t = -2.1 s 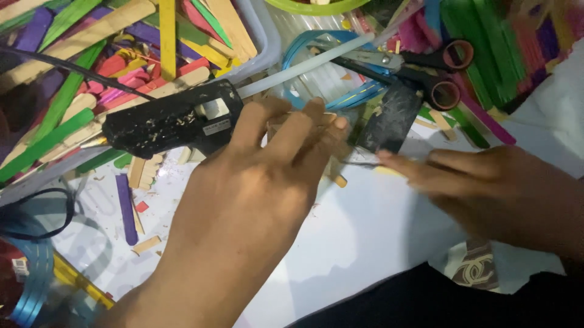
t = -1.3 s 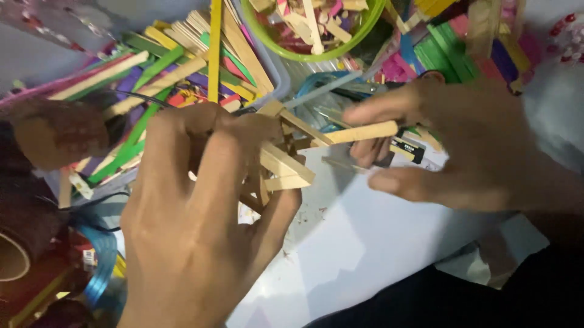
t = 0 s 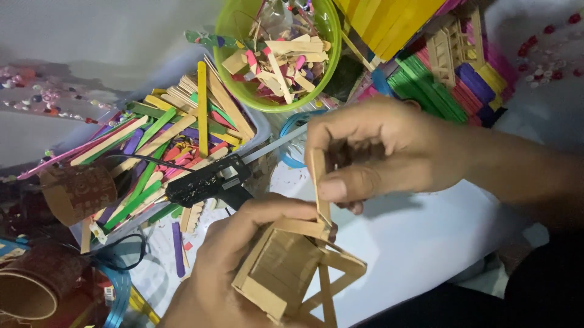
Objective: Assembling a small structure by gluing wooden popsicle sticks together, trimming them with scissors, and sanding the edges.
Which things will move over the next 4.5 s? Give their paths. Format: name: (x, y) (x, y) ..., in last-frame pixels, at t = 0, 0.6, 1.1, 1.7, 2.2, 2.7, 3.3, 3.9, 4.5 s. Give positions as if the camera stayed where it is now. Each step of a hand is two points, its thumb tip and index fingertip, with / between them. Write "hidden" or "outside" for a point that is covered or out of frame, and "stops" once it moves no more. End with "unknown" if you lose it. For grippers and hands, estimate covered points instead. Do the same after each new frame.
wooden popsicle stick structure: (297, 269) (301, 232) (299, 250) (293, 268) (276, 252) (275, 249) (242, 249) (256, 265) (266, 258)
plain popsicle stick offcut: (319, 180) hidden hidden (302, 179) stops
small wooden stick block: hidden hidden (335, 195) (335, 195) (335, 195) (335, 195) (335, 195) (333, 194) (330, 214)
left hand: (316, 325)/(310, 213) (352, 263)/(310, 183) (346, 306)/(314, 184) (285, 324)/(260, 226) (290, 311)/(258, 209) (309, 325)/(251, 202) (296, 307)/(241, 202) (286, 313)/(292, 229) (286, 316)/(276, 222)
right hand: (327, 193)/(325, 197) (308, 200)/(343, 195) (318, 188)/(322, 172) (332, 224)/(311, 216) (336, 225)/(323, 215) (330, 195)/(318, 195) (339, 187)/(329, 183) (324, 171)/(350, 174) (342, 225)/(341, 195)

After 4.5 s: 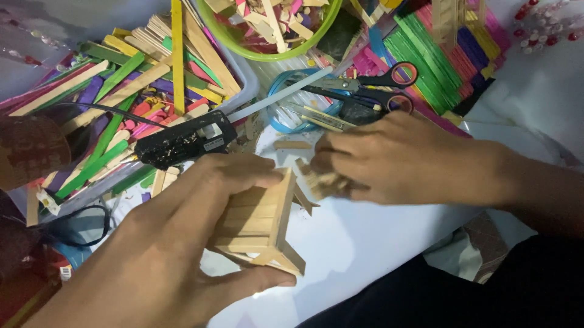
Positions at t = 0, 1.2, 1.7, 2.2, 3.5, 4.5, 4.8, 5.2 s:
wooden popsicle stick structure: (263, 219) (290, 146) (294, 148) (290, 144) (283, 142) stops
yellow-handled craft knife: (328, 119) (328, 119) (333, 116) (379, 159) hidden hidden hidden hidden
small wooden stick block: (322, 181) (307, 163) hidden hidden (313, 156) stops
left hand: (286, 281)/(274, 178) (267, 176)/(303, 135) (296, 176)/(309, 145) (290, 169)/(305, 142) (268, 168)/(312, 140) (278, 166)/(315, 135) (279, 167)/(315, 135) (274, 165)/(311, 137)
right hand: (335, 193)/(334, 162) (324, 146)/(342, 146) (332, 126)/(325, 101) (407, 177)/(364, 155) (359, 153)/(337, 153) (360, 157)/(336, 146) stops

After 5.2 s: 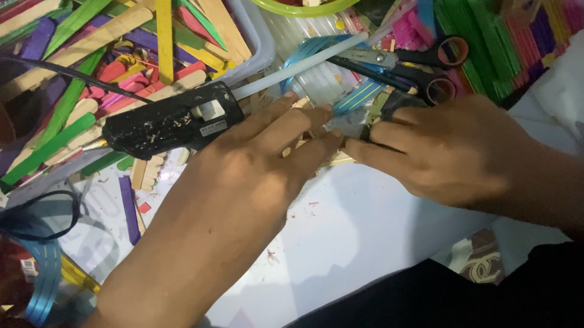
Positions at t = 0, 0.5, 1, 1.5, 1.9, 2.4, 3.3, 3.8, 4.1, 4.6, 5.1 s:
left hand: (286, 163)/(340, 132) (281, 167)/(345, 130) (286, 166)/(340, 134) (281, 165)/(342, 132) (276, 169)/(340, 132) (266, 167)/(340, 136) stops
right hand: (383, 154)/(353, 141) (400, 150)/(361, 145) (389, 154)/(351, 143) (393, 154)/(356, 140) (391, 144)/(356, 138) (387, 148)/(353, 141) (391, 145)/(353, 141) (387, 145)/(357, 141) (388, 139)/(359, 138) (385, 147)/(354, 143) (401, 139)/(357, 138)

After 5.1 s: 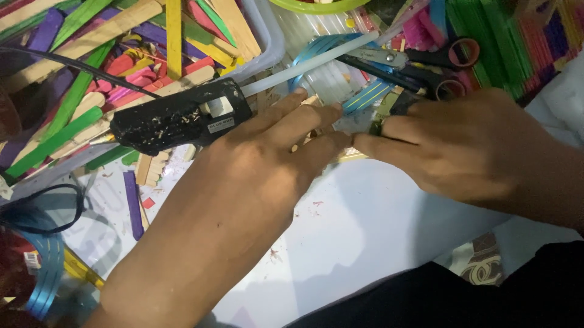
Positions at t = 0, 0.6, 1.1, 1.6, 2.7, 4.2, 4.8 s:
wooden popsicle stick structure: (309, 132) (311, 132) (308, 132) (310, 131) (309, 131) (340, 174) (265, 130)
yellow-handled craft knife: hidden hidden hidden hidden hidden (462, 80) (423, 130)
left hand: (275, 166)/(345, 136) (268, 165)/(341, 135) (270, 164)/(336, 142) (265, 166)/(337, 139) (274, 163)/(335, 139) (315, 212)/(333, 156) (271, 205)/(232, 148)
right hand: (409, 139)/(363, 137) (390, 147)/(366, 140) (413, 150)/(364, 142) (396, 148)/(360, 137) (394, 143)/(355, 141) (472, 108)/(454, 101) (349, 181)/(355, 161)

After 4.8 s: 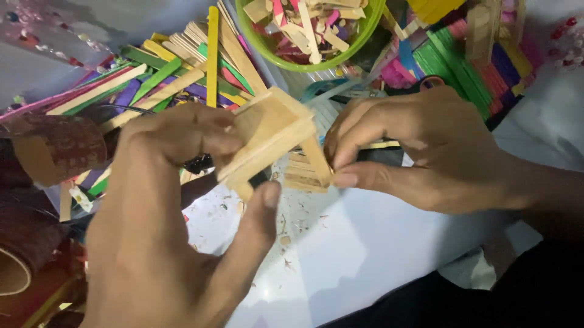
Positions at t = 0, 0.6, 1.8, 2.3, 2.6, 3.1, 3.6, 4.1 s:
wooden popsicle stick structure: (274, 146) (306, 194) (359, 199) (356, 190) (354, 195) (355, 198) (357, 203) (373, 202)
black sandpaper piece: (379, 157) hidden (372, 148) (340, 154) (339, 161) (343, 155) stops
left hand: (279, 191)/(256, 156) (293, 207)/(268, 178) (356, 202)/(358, 167) (369, 200)/(366, 178) (359, 186)/(361, 183) (357, 190)/(364, 173) (349, 184)/(370, 181) (356, 183)/(374, 182)
right hand: (334, 182)/(337, 168) (344, 198)/(338, 173) (422, 174)/(403, 140) (368, 159)/(341, 156) (381, 165)/(344, 155) (364, 171)/(341, 158) (377, 162)/(348, 152) (383, 159)/(347, 154)

